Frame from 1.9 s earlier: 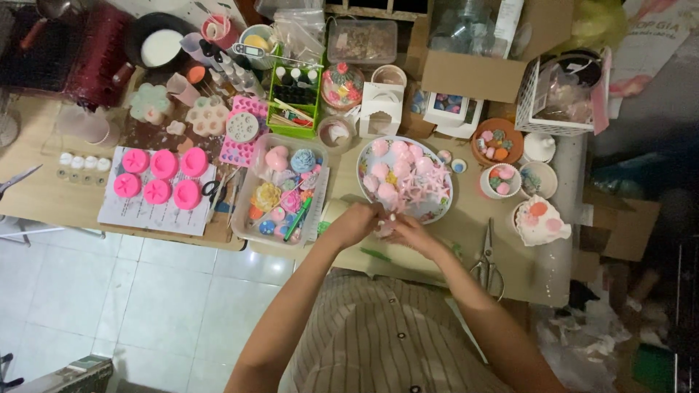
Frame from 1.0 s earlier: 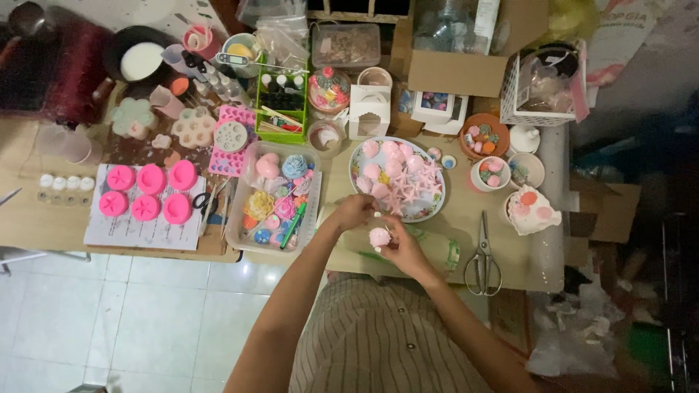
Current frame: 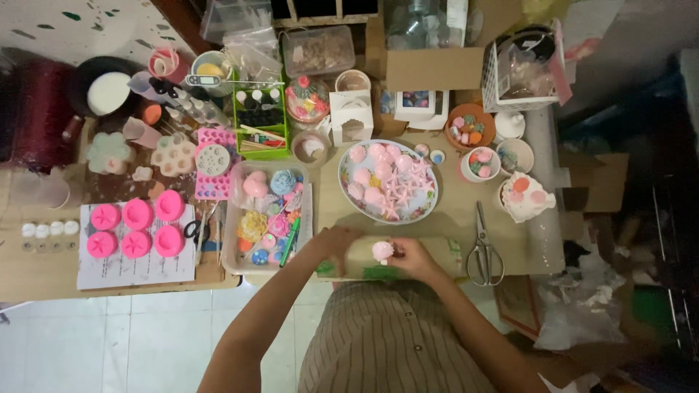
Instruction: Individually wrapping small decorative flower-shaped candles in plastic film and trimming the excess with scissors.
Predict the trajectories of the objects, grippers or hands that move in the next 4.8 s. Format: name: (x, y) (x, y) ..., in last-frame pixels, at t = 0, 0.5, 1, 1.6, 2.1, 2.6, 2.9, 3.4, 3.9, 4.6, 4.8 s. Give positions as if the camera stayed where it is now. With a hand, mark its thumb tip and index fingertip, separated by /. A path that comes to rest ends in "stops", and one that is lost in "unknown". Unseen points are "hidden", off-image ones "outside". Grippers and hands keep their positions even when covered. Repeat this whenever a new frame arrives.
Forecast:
pink flower-shaped candle: (382, 250) (380, 241) (381, 239) (382, 245) (381, 245) (377, 236) (382, 235) (383, 241) (379, 230) (377, 216) (380, 218)
large metal scissors: (483, 246) (483, 246) (483, 246) (483, 246) (483, 246) (480, 239) (483, 249) (465, 258) (428, 258) (399, 255) (390, 252)
left hand: (338, 275)/(363, 230) (381, 250)/(385, 234) (379, 247)/(381, 235) (380, 252)/(384, 242) (378, 251)/(386, 239) (375, 243)/(382, 234) (377, 242)/(384, 231) (379, 248)/(388, 237) (377, 235)/(384, 227) (374, 218)/(380, 210) (378, 220)/(384, 212)
right hand: (383, 262)/(381, 248) (383, 254)/(385, 247) (403, 242)/(401, 236) (389, 232)/(389, 228) (389, 237)/(387, 238) (474, 255)/(487, 257) (471, 278)/(494, 265) (475, 282)/(481, 249) (440, 274)/(442, 256) (404, 278)/(416, 253) (390, 271)/(405, 255)

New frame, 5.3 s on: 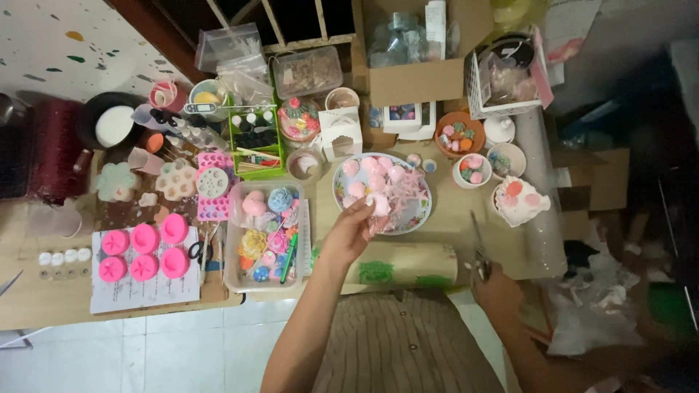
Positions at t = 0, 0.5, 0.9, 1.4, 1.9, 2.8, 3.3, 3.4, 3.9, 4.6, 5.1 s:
pink flower-shaped candle: (378, 204) (408, 208) (422, 216) (430, 238) (446, 294) (450, 307) (451, 308) (452, 307) (449, 283) (450, 279) (452, 299)
large metal scissors: (481, 257) (472, 247) (469, 240) stops
left hand: (370, 205)/(375, 196) (399, 211)/(404, 201) (410, 222)/(416, 208) (413, 238)/(422, 227) (432, 283)/(445, 272) (445, 327)/(452, 288) (449, 329)/(462, 296) (449, 329)/(463, 295) (450, 308)/(453, 240) (449, 299)/(415, 221) (445, 315)/(451, 286)
right hand: (471, 272)/(487, 266) (468, 261)/(486, 253) (474, 231)/(467, 219) (448, 248)/(446, 241) (444, 278)/(470, 264) (483, 311)/(471, 301) (462, 283)/(436, 280) (459, 276)/(433, 286) (484, 274)/(475, 258) (471, 303)/(486, 258) (475, 291)/(480, 288)

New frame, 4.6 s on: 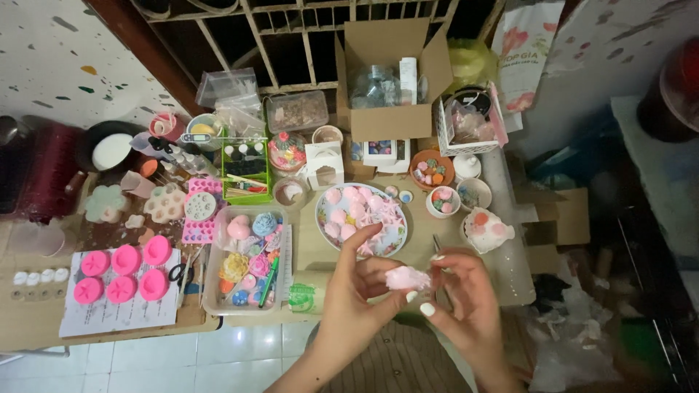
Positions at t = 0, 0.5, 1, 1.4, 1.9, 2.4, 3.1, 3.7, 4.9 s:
pink flower-shaped candle: (407, 279) (409, 298) (402, 288) (401, 282) (384, 258) (378, 252) (369, 202) (332, 193) (337, 197)
left hand: (406, 296)/(377, 228) (403, 313)/(407, 286) (397, 298)/(404, 277) (396, 292)/(402, 248) (381, 263)/(378, 242) (363, 252)/(363, 241) (276, 286)/(275, 277) (260, 317)/(263, 315) (300, 296)/(293, 270)
right hand: (426, 302)/(439, 262) (428, 290)/(433, 287) (413, 271)/(400, 261) (404, 264)/(385, 263) (427, 256)/(415, 250) (400, 258)/(393, 244) (376, 204)/(376, 200) (342, 190)/(338, 186) (323, 285)/(324, 281)

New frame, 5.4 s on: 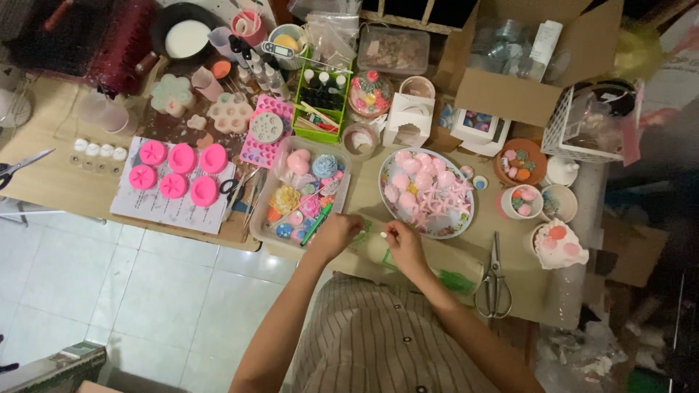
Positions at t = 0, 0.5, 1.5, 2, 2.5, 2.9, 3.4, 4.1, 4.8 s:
pink flower-shaped candle: (400, 181) (400, 181) (401, 178) (406, 184) (363, 227) (360, 231) (363, 233) (368, 234) (370, 231)
left hand: (359, 230)/(361, 227) (360, 237)/(362, 237) (367, 223)/(368, 223) (360, 215)/(367, 215) (360, 216)/(368, 214) (360, 218)/(365, 212) (355, 207)/(362, 203) (357, 218)/(362, 210) (369, 242)/(372, 220)
right hand: (385, 234)/(389, 231) (461, 257)/(478, 263) (409, 182)/(398, 169) (408, 186)/(405, 177) (371, 221)/(365, 218) (375, 209)/(362, 213) (370, 239)/(362, 229) (369, 240)/(363, 223) (372, 242)/(372, 235)

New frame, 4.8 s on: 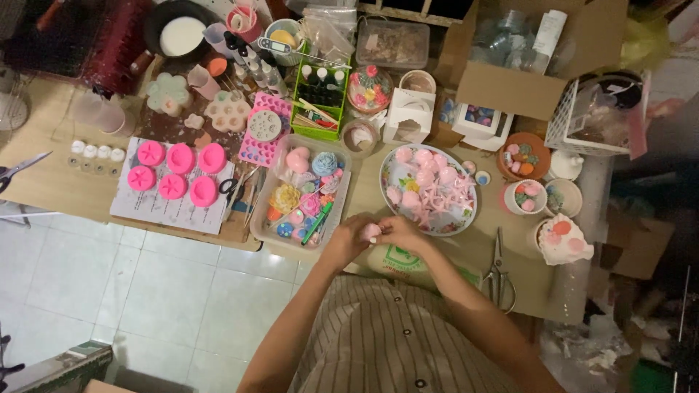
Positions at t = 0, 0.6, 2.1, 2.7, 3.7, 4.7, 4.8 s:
pink flower-shaped candle: (371, 230) (370, 241) (374, 235) (373, 223) (396, 189) (488, 233) (488, 237)
large metal scissors: (497, 272) (497, 272) (426, 248) (414, 251) (475, 281) (610, 324) (610, 324)
left hand: (369, 243)/(372, 221) (367, 251)/(365, 236) (367, 246)/(375, 236) (367, 235)/(376, 224) (395, 200)/(400, 184) (477, 233)/(479, 225) (479, 238)/(482, 231)
right hand: (373, 242)/(373, 235) (487, 253)/(485, 249) (435, 263)/(436, 236) (424, 268)/(429, 242) (452, 280)/(464, 263) (528, 264)/(532, 258) (548, 247)/(540, 240)

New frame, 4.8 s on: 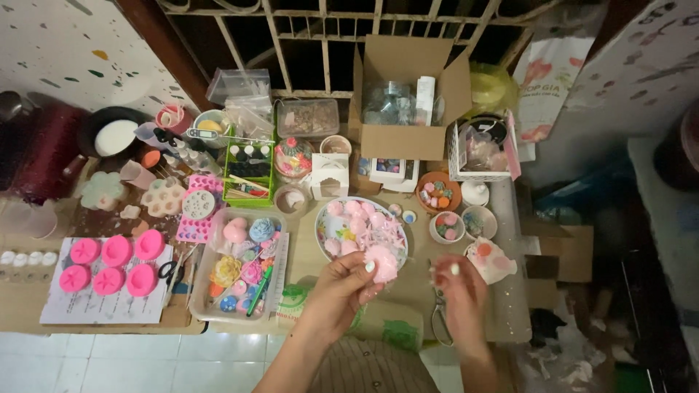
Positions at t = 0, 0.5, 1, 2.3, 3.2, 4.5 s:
pink flower-shaped candle: (380, 264) (378, 284) (379, 323) (377, 316) (373, 328) (369, 343)
left hand: (371, 267)/(375, 260) (362, 283)/(377, 275) (367, 314)/(379, 309) (369, 322)/(377, 310) (367, 336)/(360, 285) (364, 357)/(373, 285)
right hand: (452, 263)/(448, 259) (403, 301)/(408, 298) (385, 323)/(397, 307) (401, 301)/(400, 289) (372, 323)/(349, 320) (405, 345)/(400, 332)

